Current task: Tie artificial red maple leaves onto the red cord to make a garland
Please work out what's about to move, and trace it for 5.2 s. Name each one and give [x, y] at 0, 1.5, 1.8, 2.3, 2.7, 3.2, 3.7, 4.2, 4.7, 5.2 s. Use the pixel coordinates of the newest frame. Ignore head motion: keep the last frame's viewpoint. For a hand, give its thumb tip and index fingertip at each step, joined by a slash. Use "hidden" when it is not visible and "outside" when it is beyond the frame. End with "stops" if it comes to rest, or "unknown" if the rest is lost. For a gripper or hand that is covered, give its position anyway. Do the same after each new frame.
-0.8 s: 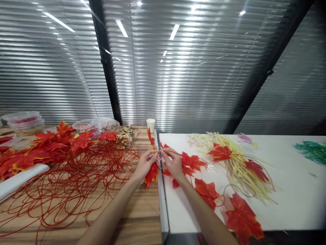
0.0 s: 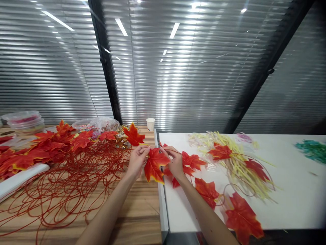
red maple leaf sprig: [149, 154] [157, 160] stops
left hand: [152, 149]/[151, 149] [156, 157]/[158, 164] [155, 157]/[157, 164] [154, 158]/[157, 164] stops
right hand: [164, 152]/[160, 151] [161, 160]/[156, 158] [159, 162]/[153, 159] [159, 161]/[153, 155] stops

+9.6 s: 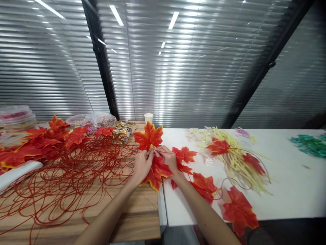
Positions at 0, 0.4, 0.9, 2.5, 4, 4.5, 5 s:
red maple leaf sprig: [153, 153] [157, 154] [159, 156] [158, 157] [150, 163] [152, 164] [153, 166]
left hand: [154, 152]/[152, 158] [157, 154]/[156, 156] [153, 155]/[159, 157] [153, 151]/[156, 152] [148, 149]/[150, 148] [149, 150]/[150, 155] [153, 150]/[153, 153]

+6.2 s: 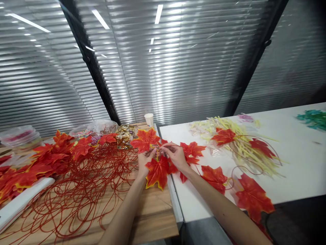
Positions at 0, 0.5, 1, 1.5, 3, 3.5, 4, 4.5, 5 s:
red maple leaf sprig: [154, 158] [156, 158] [159, 157] [159, 153] [158, 153] [158, 153] [158, 156] [156, 156] [165, 155]
right hand: [162, 148]/[162, 148] [163, 150]/[159, 151] [163, 151]/[159, 150] [163, 151]/[159, 150] [162, 152]/[159, 151] [162, 152]/[159, 151] [162, 152]/[158, 152] [161, 154]/[157, 154] [160, 152]/[159, 152]

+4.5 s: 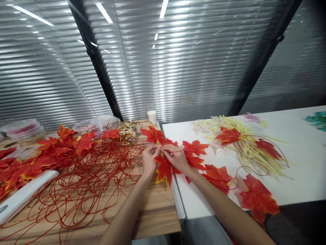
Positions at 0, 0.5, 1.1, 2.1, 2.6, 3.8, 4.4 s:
red maple leaf sprig: [159, 153] [168, 153] [168, 152] [174, 151] [175, 151] [164, 157] [164, 157]
left hand: [162, 147]/[161, 147] [163, 146]/[162, 146] [163, 147]/[162, 147] [160, 150]/[163, 151] [164, 149]/[164, 152] [152, 143]/[153, 146] [158, 147]/[161, 146]

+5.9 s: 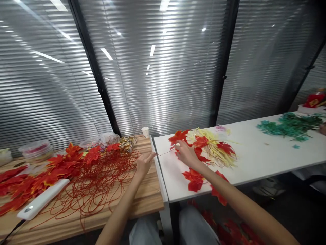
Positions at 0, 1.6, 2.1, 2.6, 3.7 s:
red maple leaf sprig: hidden [185, 165] [184, 163] [187, 156] [189, 150]
red cord garland with maple leaves: [197, 170] [202, 176] [201, 176] [205, 171] [207, 165]
left hand: [153, 157]/[156, 155] [133, 166]/[133, 165] [125, 169]/[126, 169] [122, 168]/[124, 168] [129, 179]/[133, 172]

